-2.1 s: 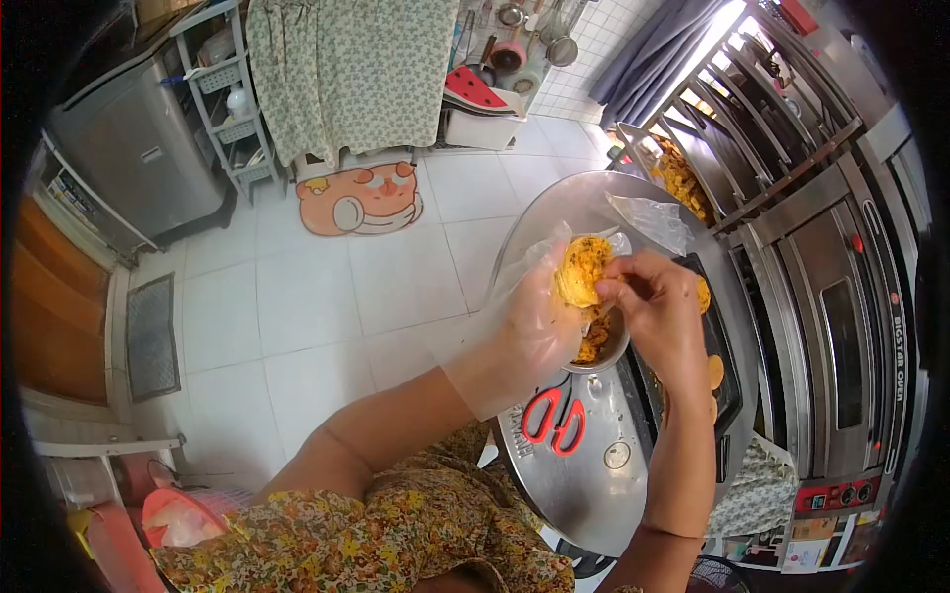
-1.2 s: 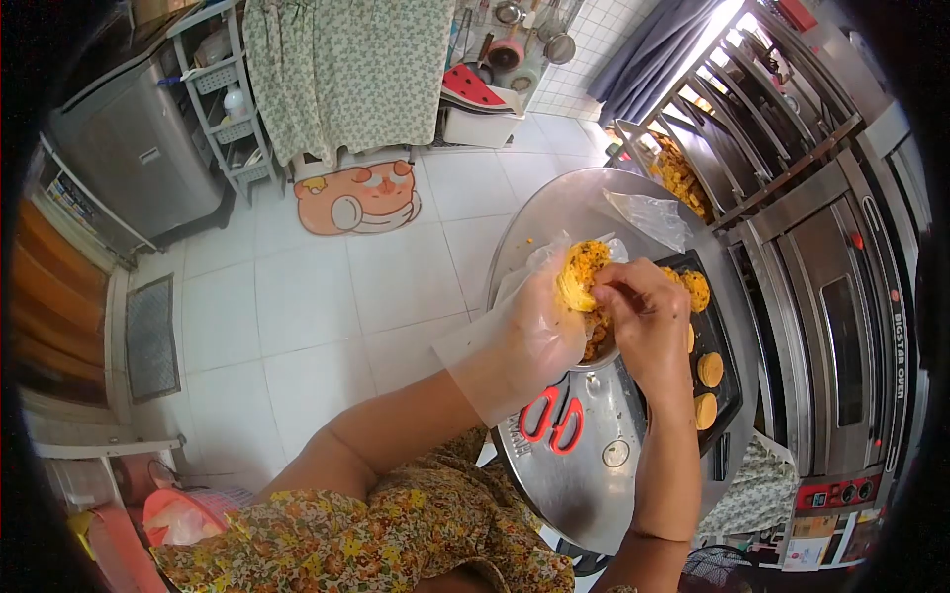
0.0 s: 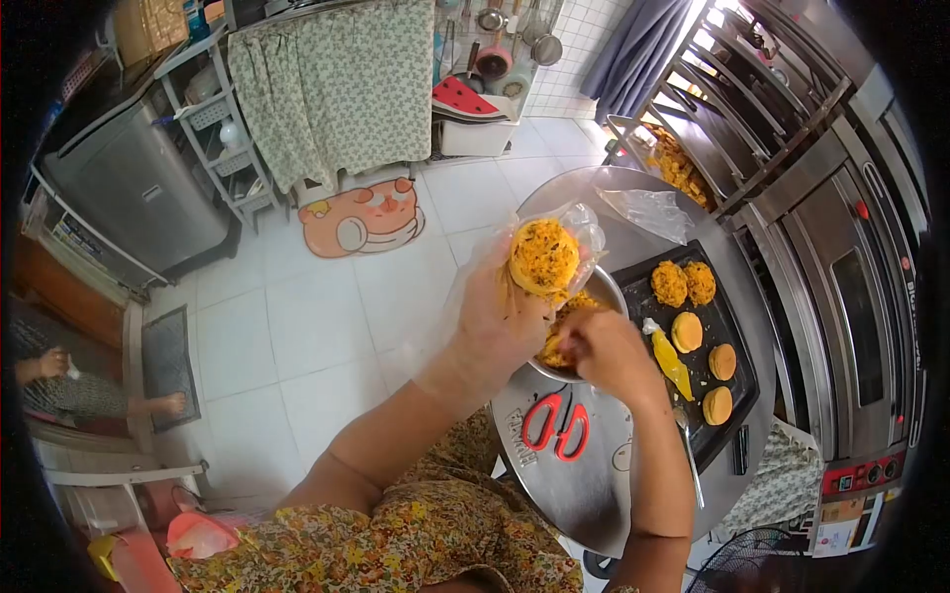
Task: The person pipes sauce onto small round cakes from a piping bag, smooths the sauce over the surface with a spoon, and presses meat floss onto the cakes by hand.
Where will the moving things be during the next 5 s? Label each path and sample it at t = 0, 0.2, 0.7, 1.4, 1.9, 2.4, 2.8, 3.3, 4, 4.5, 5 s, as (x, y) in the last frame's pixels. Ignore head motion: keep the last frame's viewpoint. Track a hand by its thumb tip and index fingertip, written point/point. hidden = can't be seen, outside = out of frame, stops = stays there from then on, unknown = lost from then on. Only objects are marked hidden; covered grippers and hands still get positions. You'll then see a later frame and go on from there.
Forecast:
small round cake topped with meat floss: (543, 256) (548, 264) (569, 283) (543, 264) (567, 283) (565, 279) (570, 303) (570, 292) (545, 266) (561, 276) (556, 280)
left hand: (516, 239)/(562, 234) (532, 246)/(566, 237) (570, 296)/(590, 261) (507, 237)/(560, 235) (560, 274)/(587, 255) (567, 291)/(584, 259) (579, 295)/(606, 268) (539, 303)/(554, 264) (513, 233)/(558, 233) (571, 283)/(574, 252) (530, 251)/(574, 244)
right hand: (575, 345)/(568, 338) (620, 296)/(618, 293) (615, 283)/(622, 278) (575, 332)/(570, 326) (607, 277)/(609, 276) (608, 299)/(609, 287) (595, 288)/(597, 275) (626, 301)/(626, 281) (614, 294)/(608, 283) (610, 296)/(605, 277) (650, 297)/(658, 242)

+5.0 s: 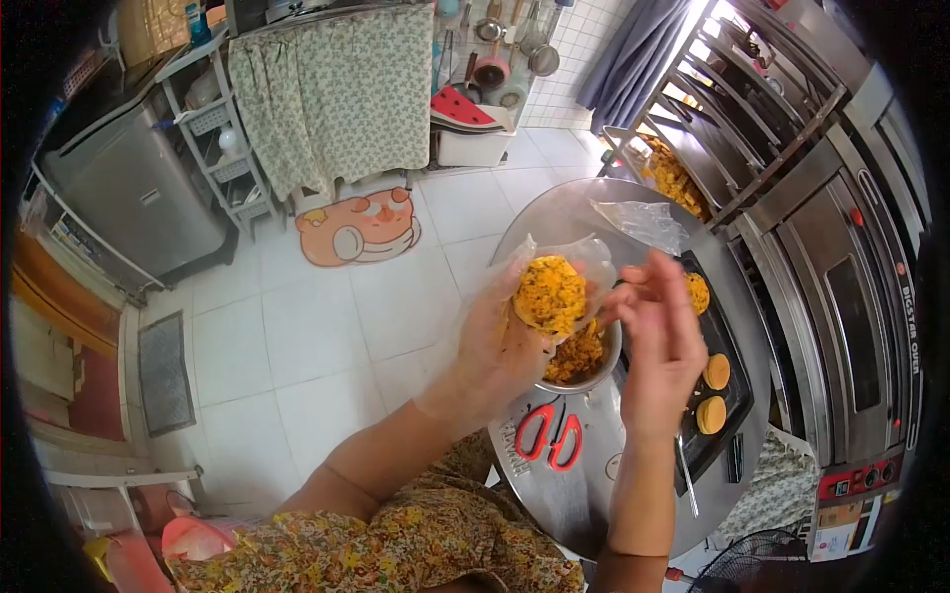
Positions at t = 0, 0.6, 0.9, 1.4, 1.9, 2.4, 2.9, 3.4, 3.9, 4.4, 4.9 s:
small round cake topped with meat floss: (549, 294) (550, 288) (521, 273) (523, 280) (564, 324) (564, 315) (568, 315) (564, 310) (532, 281) (560, 295) (579, 300)
left hand: (523, 266)/(567, 258) (517, 252)/(561, 248) (484, 236)/(531, 233) (499, 248)/(537, 240) (534, 345)/(561, 288) (560, 313)/(588, 279) (561, 336)/(596, 285) (558, 294)/(590, 273) (493, 244)/(540, 238) (540, 284)/(564, 265) (561, 294)/(570, 269)
right hand: (641, 311)/(649, 257) (745, 436)/(751, 395) (751, 324)/(715, 273) (600, 323)/(590, 309) (596, 301)/(589, 288) (606, 301)/(607, 293) (607, 322)/(595, 291) (633, 327)/(626, 288) (559, 341)/(555, 334) (590, 326)/(590, 317) (591, 328)/(594, 325)

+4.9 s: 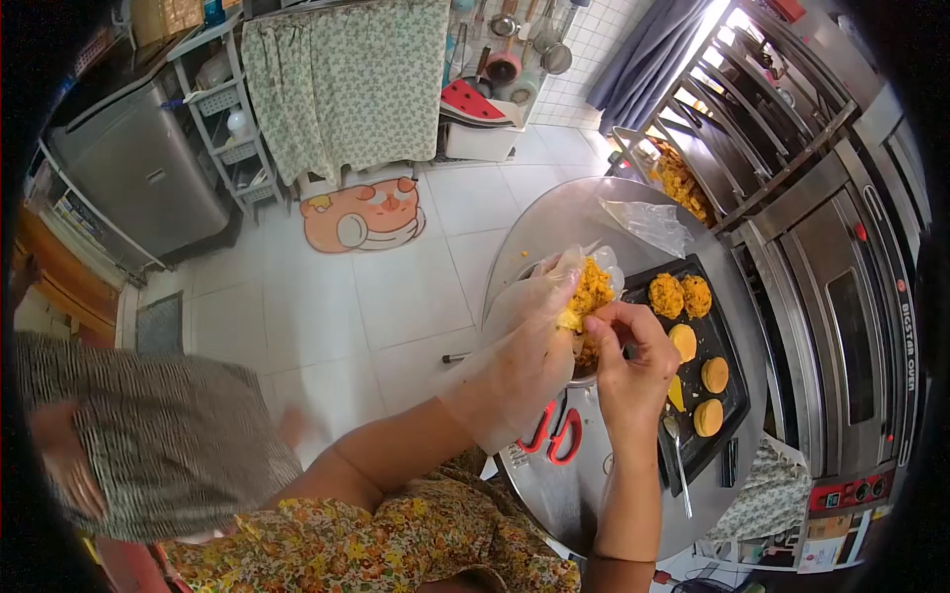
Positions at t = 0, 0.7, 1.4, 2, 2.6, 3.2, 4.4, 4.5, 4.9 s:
small round cake topped with meat floss: (586, 294) (586, 294) (582, 291) (543, 284) (584, 331) (585, 326) (578, 304) stops
left hand: (569, 287)/(579, 262) (562, 277)/(589, 271) (565, 284)/(583, 274) (536, 264)/(551, 238) (554, 344)/(593, 284) (548, 345)/(593, 287) (596, 309)/(603, 276) (598, 312)/(604, 273) (597, 317)/(599, 270)
right hand: (598, 321)/(601, 318) (590, 326)/(597, 317) (599, 338)/(585, 320) (567, 330)/(566, 320) (611, 303)/(609, 293) (619, 311)/(614, 294) (629, 331)/(635, 309) (615, 334)/(624, 304) (605, 341)/(612, 333)

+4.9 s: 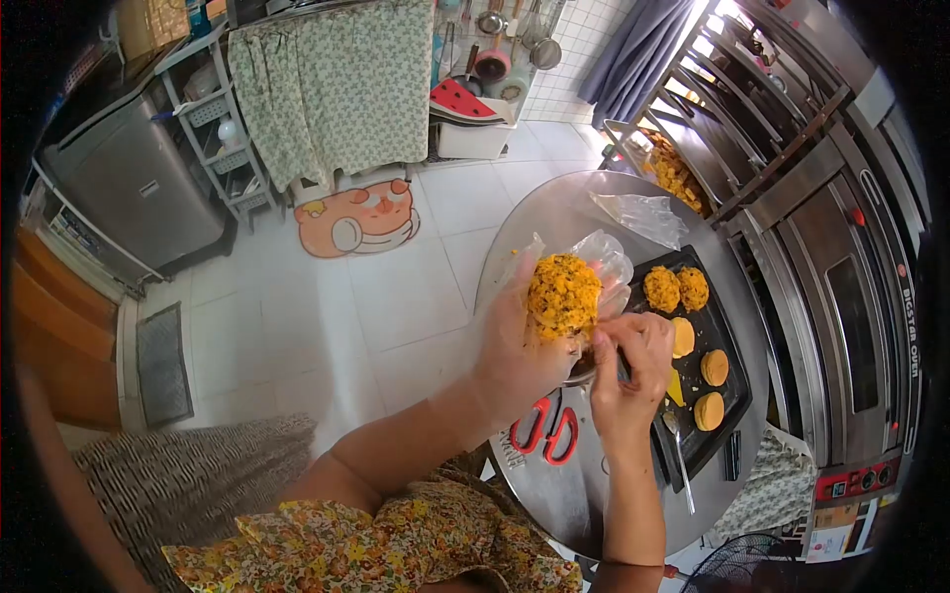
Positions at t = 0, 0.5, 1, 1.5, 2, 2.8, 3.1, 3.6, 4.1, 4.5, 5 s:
small round cake topped with meat floss: (563, 295) (569, 291) (570, 305) (565, 320) (563, 299) (571, 298) (574, 295) (562, 275) (585, 295) (571, 305) (566, 294)
piping bag of yellow sauce: (674, 387) (674, 387) (674, 387) (674, 387) (674, 387) (674, 387) (674, 387) (674, 387) (674, 387) (674, 387) (690, 341)
left hand: (586, 314)/(587, 267) (575, 308)/(591, 275) (549, 287)/(584, 270) (549, 288)/(588, 280) (555, 300)/(589, 281) (568, 305)/(579, 274) (565, 300)/(578, 261) (593, 289)/(589, 258) (587, 322)/(579, 276) (604, 329)/(591, 276) (555, 266)/(582, 267)
right hand: (595, 338)/(603, 330) (584, 336)/(581, 319) (594, 328)/(600, 314) (595, 315)/(603, 303) (583, 339)/(590, 333) (599, 329)/(602, 316) (570, 359)/(561, 337) (591, 327)/(615, 300) (551, 325)/(615, 256) (647, 319)/(667, 277) (707, 308)/(705, 305)

